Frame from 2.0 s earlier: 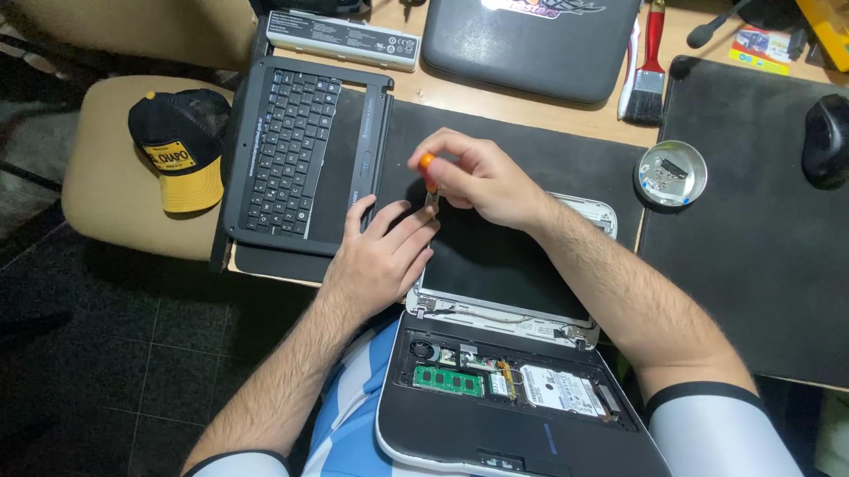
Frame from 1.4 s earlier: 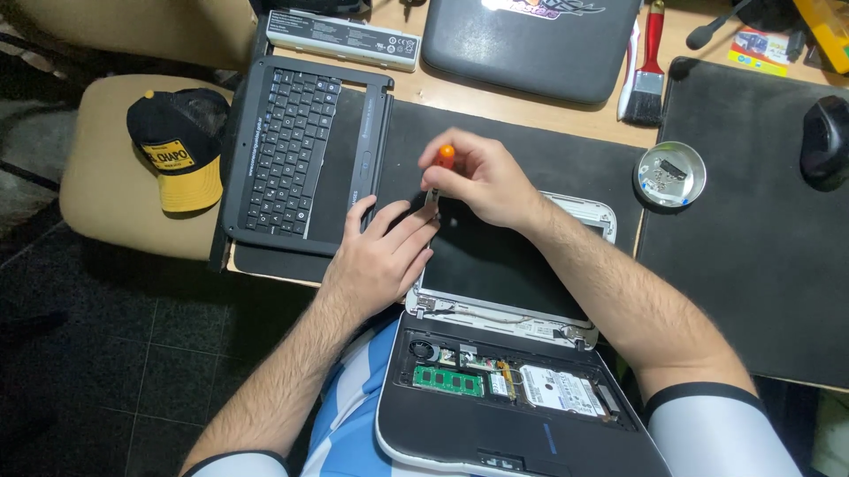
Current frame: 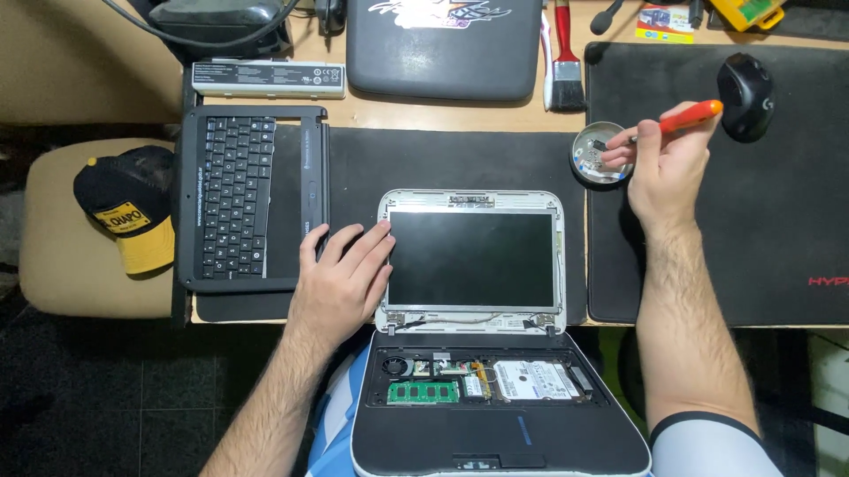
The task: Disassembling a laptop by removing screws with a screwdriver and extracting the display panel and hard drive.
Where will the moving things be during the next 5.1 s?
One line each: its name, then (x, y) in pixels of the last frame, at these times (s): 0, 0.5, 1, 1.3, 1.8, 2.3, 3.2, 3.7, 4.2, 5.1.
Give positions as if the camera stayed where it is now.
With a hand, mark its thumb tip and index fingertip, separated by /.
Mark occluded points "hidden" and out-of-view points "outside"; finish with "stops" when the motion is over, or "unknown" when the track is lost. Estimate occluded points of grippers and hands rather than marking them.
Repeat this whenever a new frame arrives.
orange-handled screwdriver: (669, 125) (443, 240) (395, 269) (392, 279) (383, 295) (373, 313) (361, 312) (354, 296) (368, 290) (540, 186)
left hand: (386, 263)/(391, 240) (380, 279)/(382, 270) (377, 282)/(378, 282) (376, 282)/(378, 283) (367, 301)/(362, 303) (368, 301)/(356, 307) (369, 304)/(354, 307) (375, 300)/(356, 302) (373, 301)/(360, 302) (369, 298)/(372, 299)
right hand: (651, 117)/(664, 123) (433, 262)/(431, 209) (386, 284)/(386, 256) (384, 291)/(382, 266) (355, 328)/(335, 317) (362, 348)/(357, 315) (355, 325)/(346, 312) (352, 303)/(340, 311) (359, 309)/(342, 282) (515, 203)/(531, 173)

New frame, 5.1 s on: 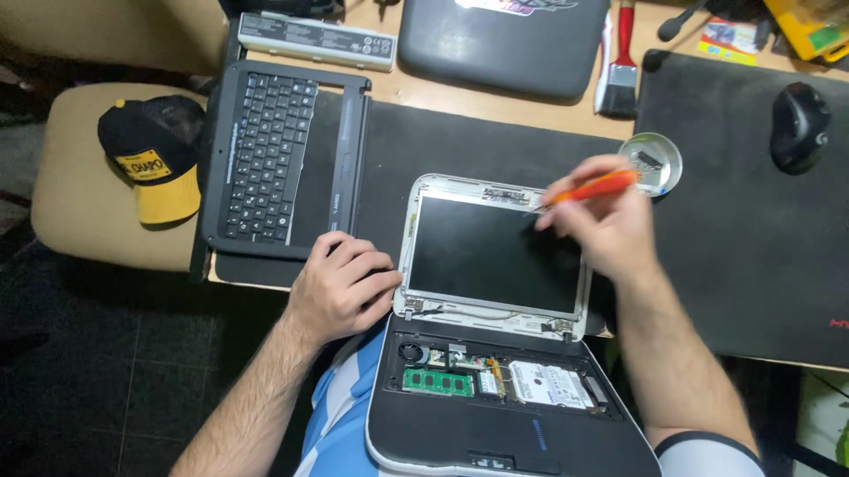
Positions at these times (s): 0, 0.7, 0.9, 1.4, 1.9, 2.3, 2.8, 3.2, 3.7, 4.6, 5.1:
orange-handled screwdriver: (585, 191) (744, 139) (710, 166) (627, 291) (625, 300) (626, 301) (623, 308) (615, 318) (611, 313) (624, 312) (625, 313)
left hand: (395, 281)/(396, 282) (398, 275)/(394, 271) (398, 259)/(399, 261) (409, 260)/(416, 260) (408, 261)/(415, 261) stops
right hand: (556, 205)/(577, 176) (723, 127)/(727, 132) (682, 160)/(681, 164) (602, 298)/(662, 266) (599, 300)/(654, 280) (598, 299)/(652, 284) (598, 302)/(655, 291) (604, 321)/(621, 321) (635, 324)/(623, 320) (656, 304)/(610, 303) (643, 318)/(621, 293)

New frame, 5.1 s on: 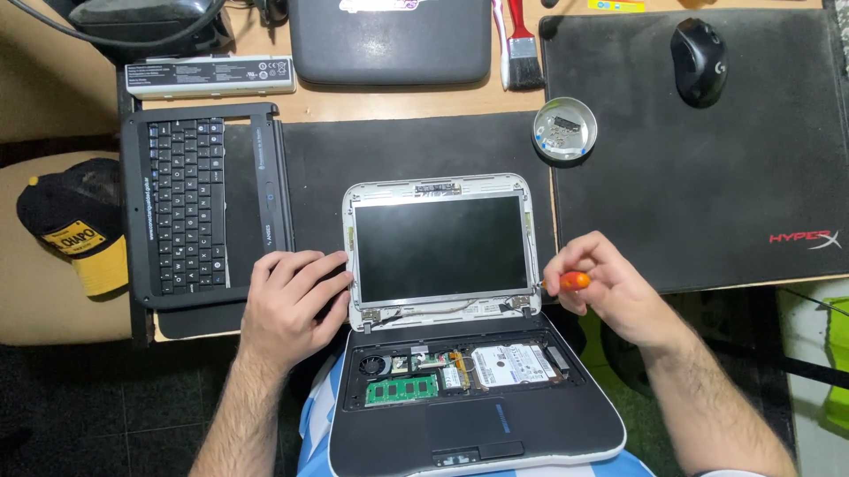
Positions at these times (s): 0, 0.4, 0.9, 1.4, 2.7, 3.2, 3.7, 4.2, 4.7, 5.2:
orange-handled screwdriver: (566, 282) (568, 287) (566, 271) (590, 256) (603, 188) (599, 240) (618, 256) (611, 228) (600, 213) (589, 215)
opened netbook chassis: (448, 329) (448, 329) (447, 328) (447, 328) (449, 329) (453, 332) (458, 333) (452, 294) (453, 278) (452, 278)
LCD display panel: (442, 249) (442, 249) (442, 249) (442, 249) (442, 249) (442, 249) (442, 249) (447, 206) (445, 192) (446, 191)
left hand: (348, 286)/(353, 278) (348, 285)/(351, 279) (349, 285)/(352, 279) (350, 284)/(352, 280) (325, 279)/(329, 269) (357, 287)/(340, 239) (375, 303)/(334, 234) (348, 255)/(318, 201) (357, 218)/(337, 161) (366, 160)/(363, 131)
right hand: (582, 284)/(561, 263) (580, 293)/(562, 269) (579, 273)/(559, 260) (634, 246)/(605, 232) (597, 191)/(591, 214) (564, 254)/(574, 255) (575, 269)/(593, 269) (532, 243)/(578, 232) (532, 224)/(572, 218) (533, 228)/(560, 221)

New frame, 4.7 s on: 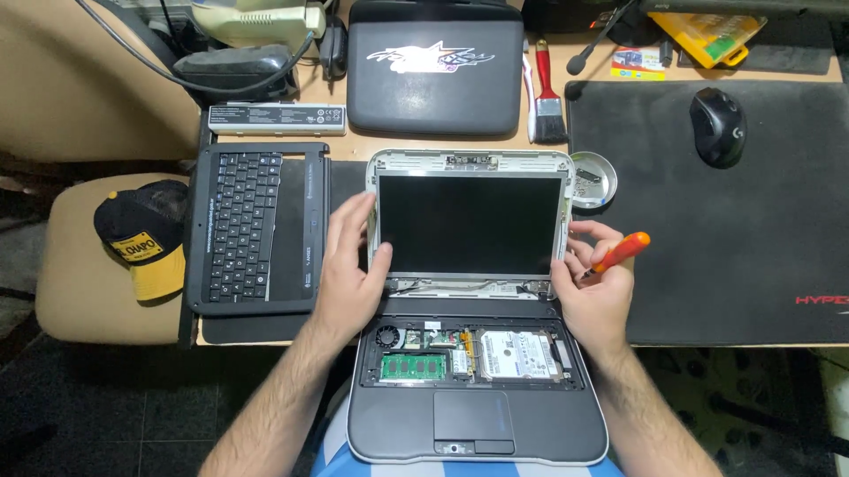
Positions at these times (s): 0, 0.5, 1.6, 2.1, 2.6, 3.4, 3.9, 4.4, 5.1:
orange-handled screwdriver: (614, 256) (604, 257) (623, 268) (647, 296) (630, 320) (630, 310) (581, 273) (554, 269) (552, 270)
LCD display panel: (468, 225) (469, 225) (474, 238) (482, 284) (466, 319) stops
left hand: (387, 243)/(375, 191) (399, 192)/(399, 168) (372, 249)/(383, 227) (371, 285)/(387, 275) (367, 295)/(383, 299) (371, 289)/(387, 291) (487, 291)/(485, 270) (479, 271)/(482, 265) (480, 269)/(482, 265)
right hand: (549, 261)/(586, 258) (550, 266)/(575, 260) (559, 271)/(594, 273) (570, 282)/(608, 301) (559, 307)/(594, 322) (597, 306)/(608, 323) (545, 275)/(562, 263) (523, 278)/(553, 257) (524, 275)/(552, 257)

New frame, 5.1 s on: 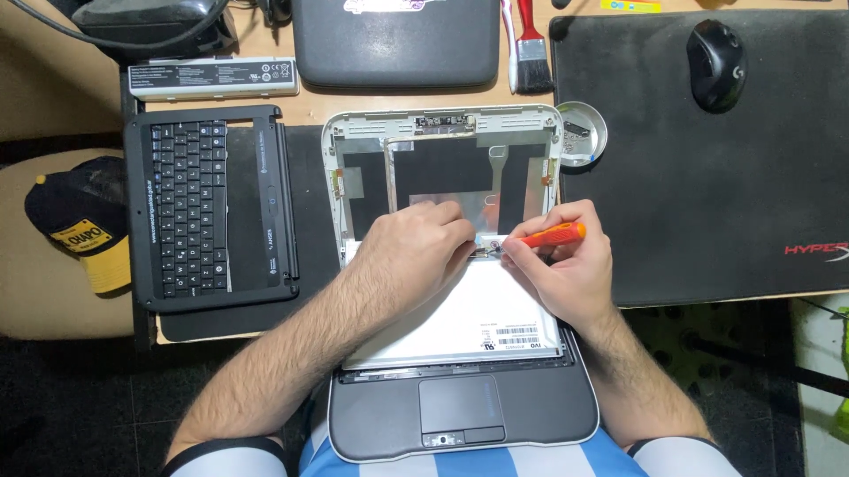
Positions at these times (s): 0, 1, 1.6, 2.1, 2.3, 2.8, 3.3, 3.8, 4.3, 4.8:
orange-handled screwdriver: (541, 238) (527, 244) (524, 244) (525, 246) (524, 247) (564, 247) (585, 223) hidden hidden hidden
LCD display panel: (451, 301) (452, 301) (451, 300) (451, 300) (451, 300) (452, 300) (448, 302) (449, 301) (482, 238) (544, 242)
left hand: (464, 242)/(465, 238) (462, 242)/(466, 234) (463, 241)/(467, 234) (464, 240)/(470, 233) (465, 241)/(471, 234) (464, 231)/(466, 227) (347, 272)/(370, 272) (352, 287)/(365, 280) (367, 261)/(378, 252) (451, 252)/(464, 244)
right hand: (511, 245)/(541, 225) (498, 253)/(527, 230) (492, 253)/(523, 231) (493, 254)/(521, 234) (493, 254)/(521, 236) (523, 246)/(565, 231) (574, 243)/(593, 183) (546, 275)/(535, 270) (592, 264)/(607, 222) (532, 310)/(526, 230)

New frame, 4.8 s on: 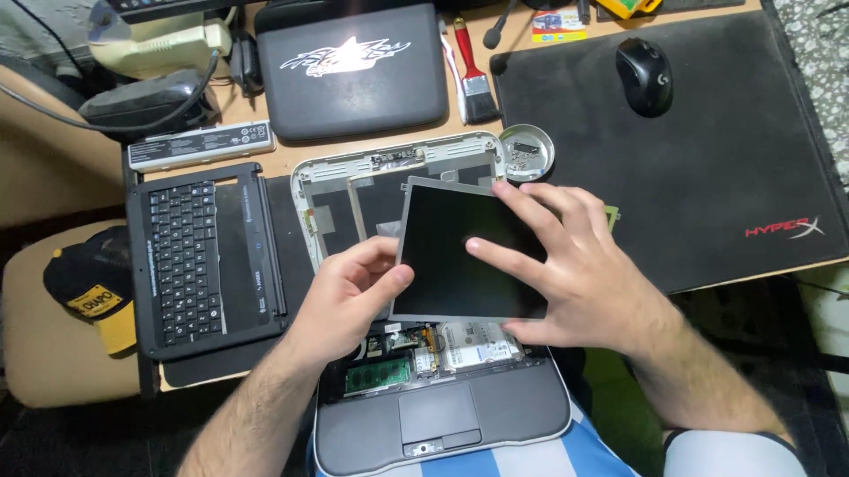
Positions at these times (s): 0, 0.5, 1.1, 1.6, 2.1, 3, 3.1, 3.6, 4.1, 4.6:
opened netbook chassis: (419, 305) (419, 305) (419, 298) (418, 297) (420, 300) (421, 300) (421, 300) (420, 300) (422, 299) (410, 276)
LCD display panel: (494, 252) (590, 135) (628, 111) (611, 120) (629, 110) (691, 98) (697, 97) (703, 90) (668, 91) (668, 91)
black computer mouse: (645, 77) (645, 77) (645, 77) (645, 77) (695, 69) (759, 62) (767, 61) (766, 59) (740, 64) hidden
left hand: (409, 271)/(423, 262) (281, 269)/(246, 242) (304, 273)/(298, 258) (316, 269)/(302, 255) (315, 271)/(304, 256) (315, 271)/(302, 256) (314, 271)/(302, 256) (312, 271)/(301, 254) (324, 297)/(321, 259) (323, 282)/(296, 232)
right hand: (498, 317)/(471, 242) (578, 161)/(599, 107) (585, 128)/(624, 93) (563, 139)/(608, 105) (586, 129)/(627, 95) (646, 113)/(688, 82) (651, 110)/(695, 81) (653, 106)/(697, 74) (529, 256)/(519, 217) (534, 242)/(511, 194)

